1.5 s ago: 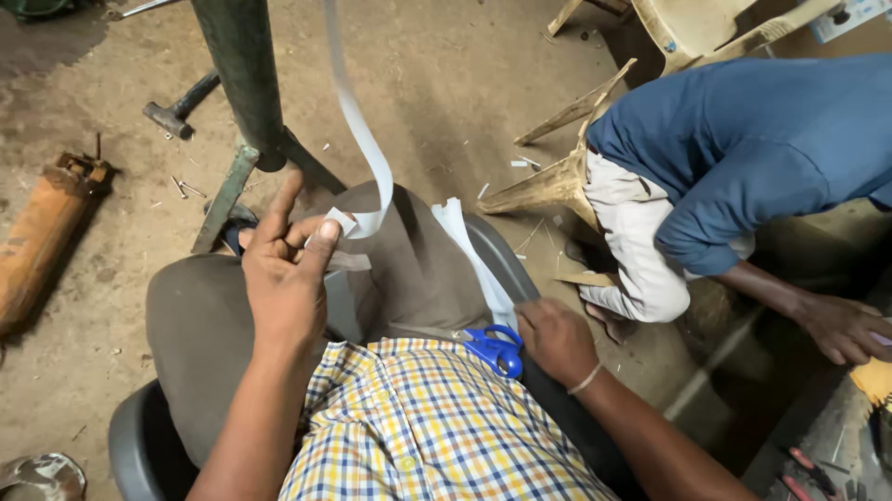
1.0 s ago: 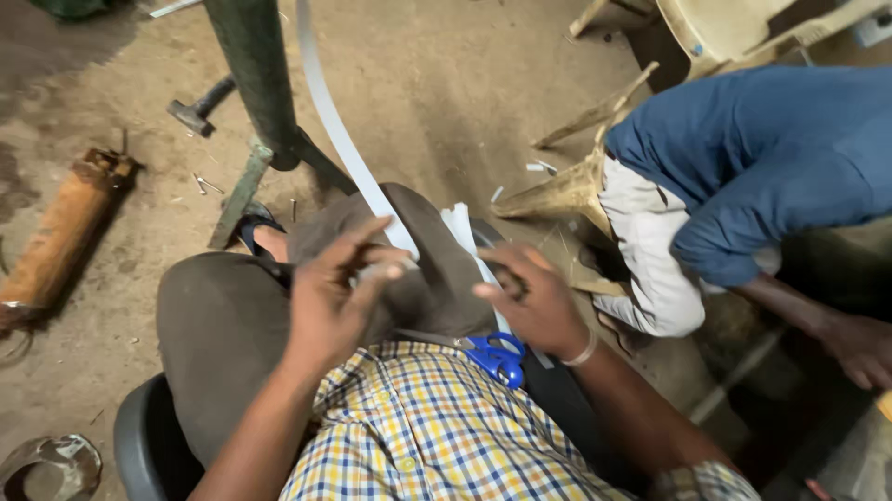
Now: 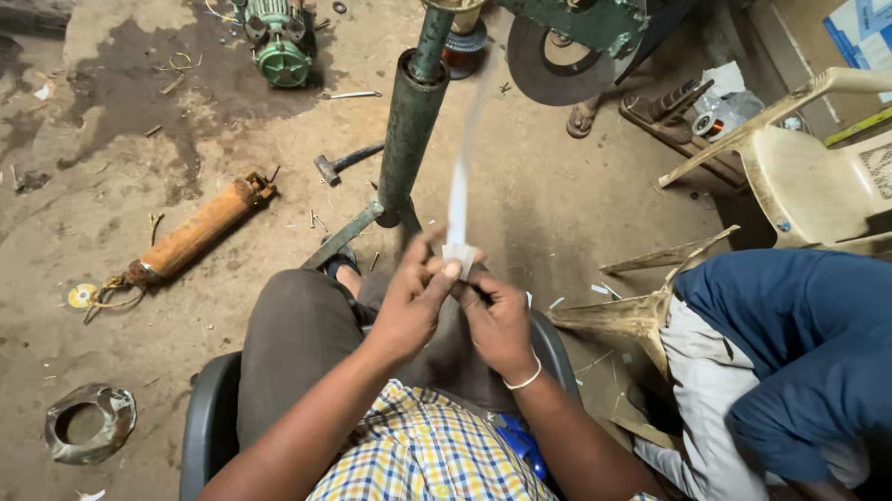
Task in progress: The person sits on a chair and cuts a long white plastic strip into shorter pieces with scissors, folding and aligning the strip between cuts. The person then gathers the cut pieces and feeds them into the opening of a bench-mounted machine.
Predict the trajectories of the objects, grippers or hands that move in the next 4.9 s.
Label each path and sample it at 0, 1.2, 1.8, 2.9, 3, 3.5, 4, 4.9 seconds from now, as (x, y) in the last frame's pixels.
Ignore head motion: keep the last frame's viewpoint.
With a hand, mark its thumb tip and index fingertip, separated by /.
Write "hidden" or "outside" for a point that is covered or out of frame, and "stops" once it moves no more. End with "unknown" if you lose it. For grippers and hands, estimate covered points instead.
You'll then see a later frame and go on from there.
blue-handled scissors: (513, 436) (513, 436) (513, 436) (513, 436) (513, 436) (513, 436) (518, 438) (455, 304)
long white plastic strip: (459, 195) (415, 182) (472, 195) (496, 191) (493, 193) (504, 165) (479, 159) (472, 157)
short translucent template strip: (456, 260) (453, 253) (372, 234) (306, 206) (328, 213) (416, 304) (390, 291) (401, 306)
left hand: (453, 267)/(465, 247) (460, 261)/(472, 272) (284, 197)/(300, 191) (191, 201)/(144, 172) (333, 231)/(265, 186) (440, 264)/(436, 241) (409, 246)/(405, 233) (422, 245)/(419, 231)
right hand: (455, 286)/(454, 280) (469, 256)/(466, 241) (448, 279)/(437, 250) (467, 249)/(460, 238) (467, 252)/(461, 241) (475, 264)/(472, 242) (546, 487)/(534, 436) (468, 338)/(453, 322)

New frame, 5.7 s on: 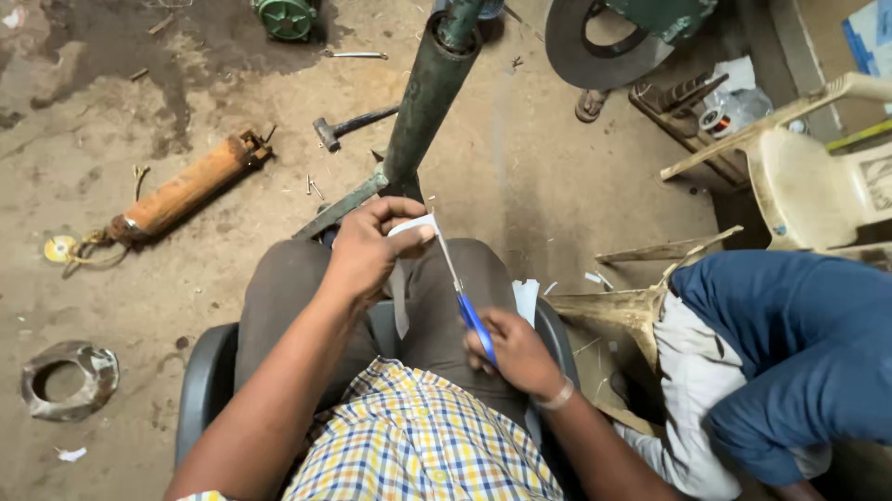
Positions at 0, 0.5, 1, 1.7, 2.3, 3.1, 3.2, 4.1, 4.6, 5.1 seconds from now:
blue-handled scissors: (463, 299) (504, 410) stops
long white plastic strip: hidden hidden (515, 115) (515, 115) (515, 115) hidden hidden (726, 16) (651, 151) (509, 216)
short translucent template strip: (399, 292) (379, 317) (377, 264) (366, 271) (345, 294) (337, 313) (338, 313) (337, 324) (339, 328) (331, 316)
cut white plastic strip: (413, 228) (475, 335) (549, 287) (534, 359) (545, 335) stops
left hand: (424, 230)/(421, 212) (464, 334)/(463, 327) (380, 260)/(373, 257) (374, 268)/(370, 268) (353, 282)/(350, 281) (339, 284)/(339, 282) (342, 283)/(340, 280) (339, 288)/(339, 286) (343, 295)/(342, 293) (324, 285)/(335, 282)
right hand: (467, 342)/(466, 333) (491, 401)/(500, 360) (580, 346)/(585, 346) (540, 440)/(545, 433) outside outside outside (666, 11)/outside (633, 174)/(626, 174) (643, 295)/(637, 292)

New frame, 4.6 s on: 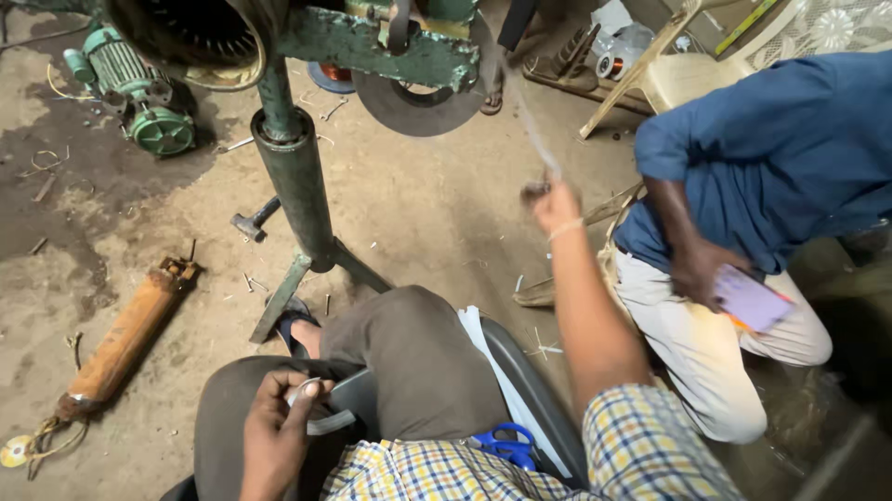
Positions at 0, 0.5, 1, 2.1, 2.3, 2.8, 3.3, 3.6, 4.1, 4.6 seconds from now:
long white plastic strip: (538, 142) (449, 239) (326, 260) (321, 278) (330, 275) (305, 276) (287, 294) (309, 278) (362, 260) (312, 264)
short translucent template strip: (321, 420) (311, 410) (364, 370) (323, 303) (316, 300) (341, 309) (346, 328) (307, 327) (255, 357) (213, 376)
left hand: (313, 386)/(311, 384) (291, 384)/(303, 374) (351, 336)/(368, 315) (334, 318)/(349, 290) (330, 324)/(342, 294) (346, 320)/(363, 304) (356, 330)/(374, 320) (309, 334)/(330, 324) (95, 390)/(103, 366) (215, 377)/(233, 367)
right hand: (547, 155)/(541, 157) (606, 258)/(601, 257) (394, 336)/(396, 313) (363, 348)/(377, 297) (369, 340)/(381, 287) (378, 319)/(373, 274) (362, 329)/(347, 318) (351, 372)/(332, 316) (391, 336)/(375, 323) (311, 400)/(282, 330)

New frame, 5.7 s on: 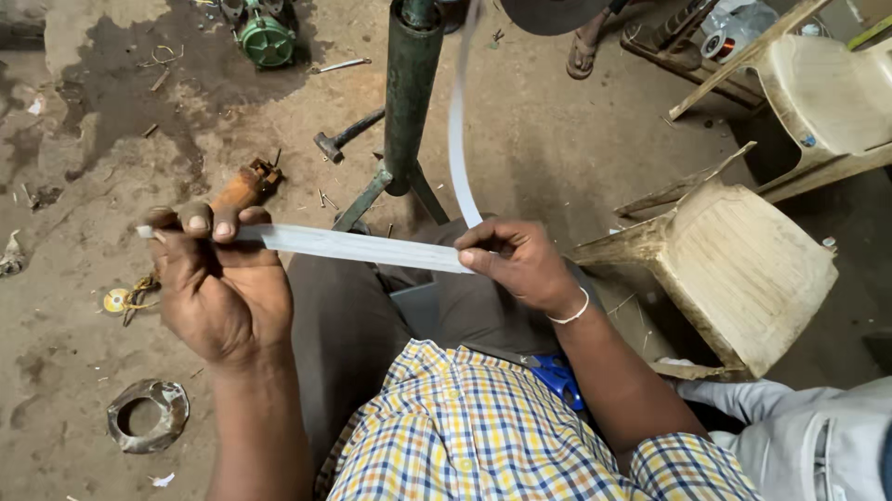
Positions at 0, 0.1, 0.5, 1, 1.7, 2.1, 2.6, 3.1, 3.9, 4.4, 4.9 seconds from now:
blue-handled scissors: (545, 372) (545, 372) (545, 372) (545, 372) (557, 379) (528, 333) (447, 288) (447, 287) (466, 302) (537, 342) (705, 94)
long white plastic strip: (459, 167) (449, 167) (433, 169) (447, 154) (427, 165) (426, 156) (430, 156) (432, 157) (455, 67) stops
short translucent template strip: (314, 242) (315, 242) (315, 241) (428, 269) (404, 299) (406, 295) (408, 304) (410, 308) (400, 296) (384, 317) (383, 311)
cut white plastic strip: hidden hidden hidden hidden hidden hidden hidden hidden (397, 251) (384, 255) (379, 254)
left hand: (157, 234)/(163, 229) (158, 233)/(163, 226) (155, 232)/(164, 227) (452, 269)/(448, 243) (412, 253)/(416, 246) (411, 245)/(412, 234) (412, 240)/(412, 231) (414, 243)/(414, 235) (410, 243)/(409, 234) (388, 255)/(384, 244) (384, 250)/(385, 244)
right hand: (465, 258)/(458, 247) (466, 256)/(458, 245) (464, 249)/(457, 240) (461, 260)/(456, 253) (585, 417)/(575, 382) (547, 369)/(538, 363) (469, 321)/(454, 318) (466, 320)/(453, 320) (481, 338)/(476, 332) (556, 385)/(557, 378) (685, 151)/(696, 124)

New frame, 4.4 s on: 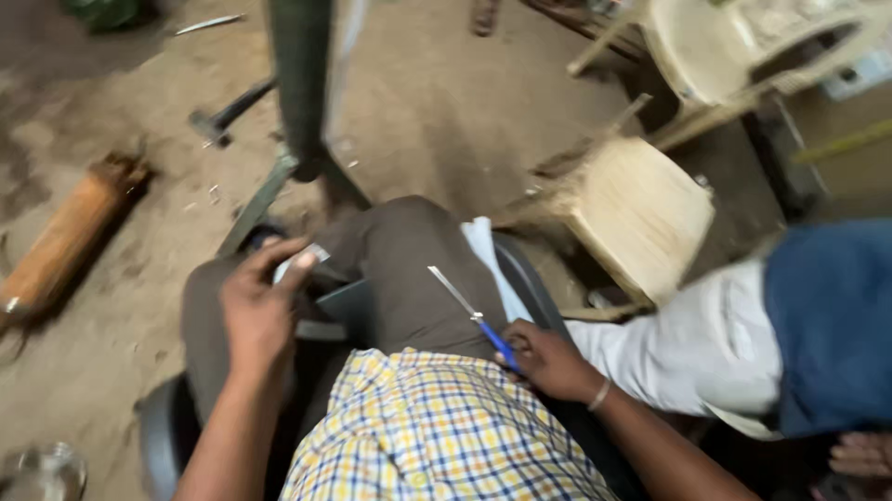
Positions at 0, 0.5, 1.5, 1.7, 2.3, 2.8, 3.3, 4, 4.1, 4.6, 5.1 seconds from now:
blue-handled scissors: (481, 321) (619, 58) outside outside outside stops
short translucent template strip: (315, 328) (313, 319) (323, 313) (323, 304) (268, 289) (294, 311) (339, 290) (358, 314) (364, 346) (346, 370) (351, 364)
cut white plastic strip: (304, 259) (297, 256) (307, 253) (317, 251) (266, 262) (283, 269) (339, 231) (401, 266) (406, 277) (411, 267) (403, 268)
left hand: (308, 259)/(302, 246) (302, 252)/(302, 244) (310, 248)/(312, 246) (317, 248)/(318, 245) (217, 239)/(222, 231) (269, 254)/(270, 242) (312, 231)/(307, 222) (364, 288)/(382, 268) (375, 307)/(387, 291) (373, 274)/(374, 263) (380, 272)/(378, 263)
right hand: (503, 358)/(502, 349) (601, 115)/(608, 87) outside outside outside outside (387, 181)/(357, 157) (415, 259)/(410, 250) (425, 260)/(421, 259) (446, 255)/(438, 242) (408, 293)/(411, 263)

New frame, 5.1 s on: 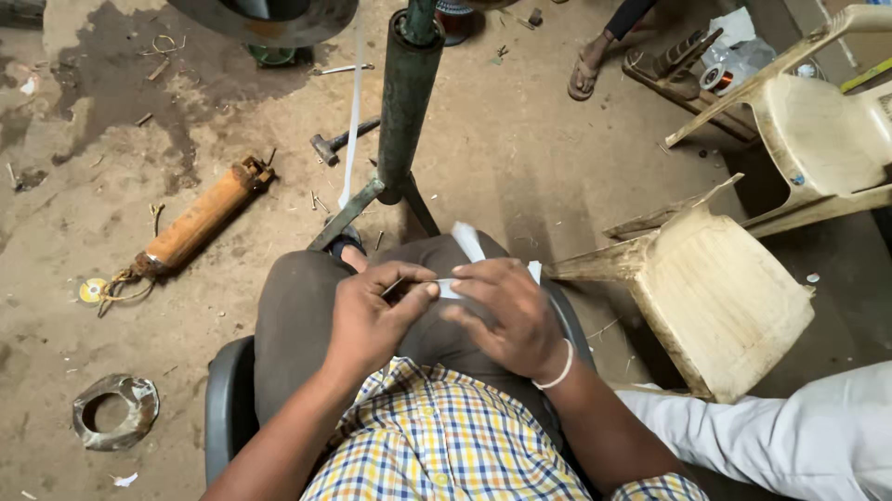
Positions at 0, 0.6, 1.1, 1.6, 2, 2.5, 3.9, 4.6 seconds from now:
short translucent template strip: (385, 365) (381, 363) (348, 346) (364, 282) outside hidden hidden hidden
cut white plastic strip: (449, 288) (440, 284) (453, 264) (448, 184) (529, 143) (536, 145) (546, 72) (543, 72)
roll of white plastic strip: (265, 11) (265, 11) (265, 11) (265, 11) outside (296, 16) (308, 19) (308, 19)
left hand: (429, 288)/(429, 280) (426, 282)/(435, 280) (436, 261)/(431, 251) (427, 165)/(429, 160) outside outside outside outside
right hand: (448, 311)/(455, 284) (452, 300)/(452, 283) (456, 283)/(460, 261) (465, 232)/(438, 186) (510, 103)/(498, 25) (531, 78)/(522, 17) (522, 81)/(554, 65) (520, 60)/(544, 57)

